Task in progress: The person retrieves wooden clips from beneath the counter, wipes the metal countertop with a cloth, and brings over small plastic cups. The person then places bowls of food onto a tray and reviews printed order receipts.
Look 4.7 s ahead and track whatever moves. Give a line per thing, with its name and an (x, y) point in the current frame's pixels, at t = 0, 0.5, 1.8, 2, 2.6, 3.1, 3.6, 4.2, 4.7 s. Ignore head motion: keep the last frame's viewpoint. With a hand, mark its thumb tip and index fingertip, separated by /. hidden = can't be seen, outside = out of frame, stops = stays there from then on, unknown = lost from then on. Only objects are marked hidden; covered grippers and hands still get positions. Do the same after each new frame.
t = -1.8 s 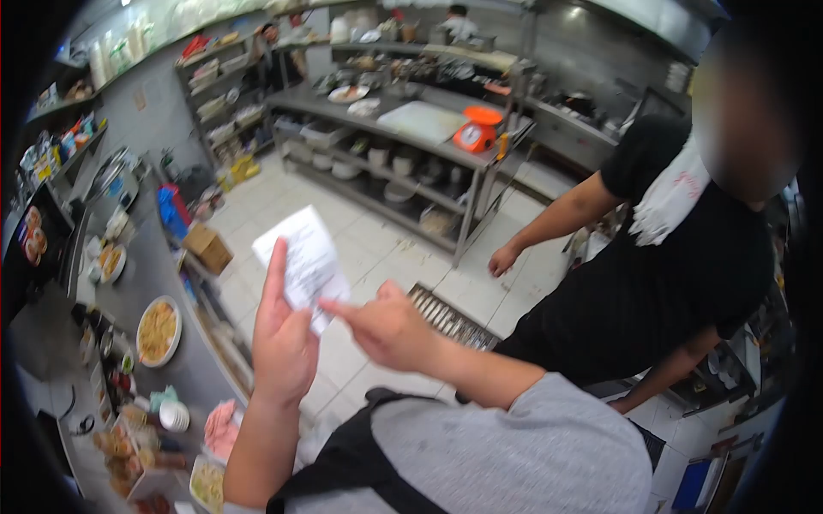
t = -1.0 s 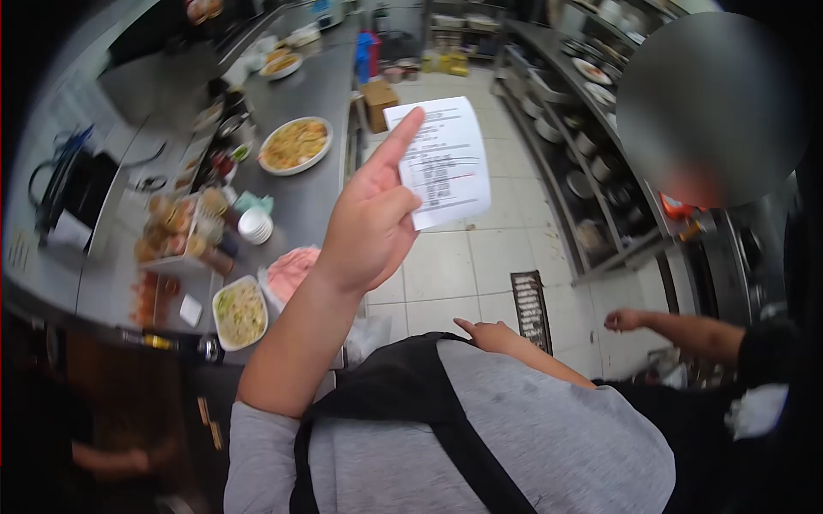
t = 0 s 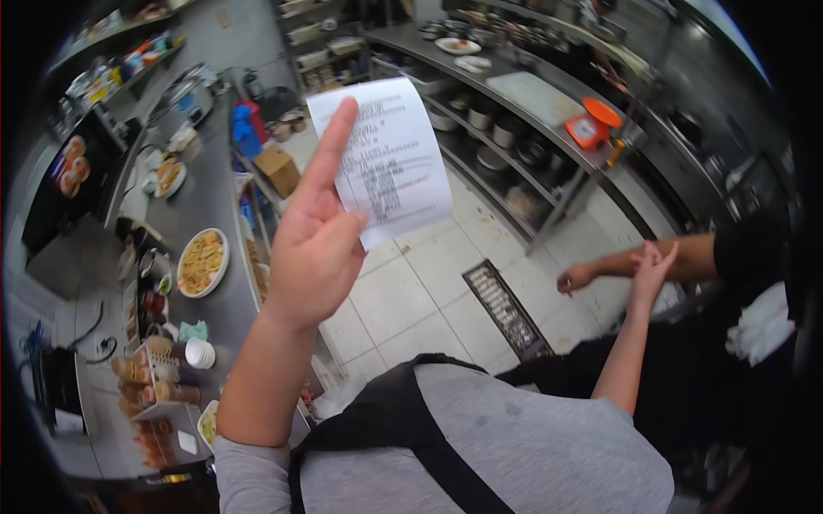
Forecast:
long printed receipt with pen marks: (383, 159) (522, 159) hidden hidden hidden hidden hidden hidden hidden
short printed order receipt: hidden hidden hidden hidden hidden hidden (216, 513) outside outside
left hand: (369, 227)/(361, 112) (509, 210)/(514, 101) unknown
right hand: (647, 248)/(664, 241) (693, 264)/(707, 278) (389, 309)/(386, 300) (380, 315)/(376, 307) (417, 323)/(418, 319) (249, 391)/(249, 392) (214, 496)/(213, 498) outside outside

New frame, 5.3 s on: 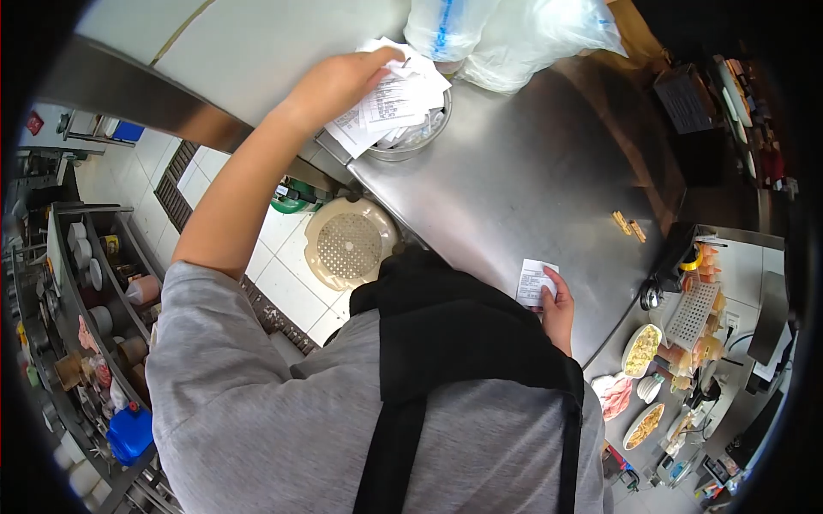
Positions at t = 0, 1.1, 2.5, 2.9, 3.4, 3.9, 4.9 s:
short printed order receipt: (538, 283) (540, 274) (393, 81) (397, 81) (389, 85) stops
left hand: (381, 80)/(393, 70) (380, 76)/(410, 66) (407, 147)/(409, 99) (427, 149)/(412, 94) (440, 281)/(438, 244) (380, 322)/(348, 297) (435, 262)/(444, 223)
right hand: (544, 288)/(544, 269) (547, 278)/(546, 260) (455, 138)/(477, 71) unknown

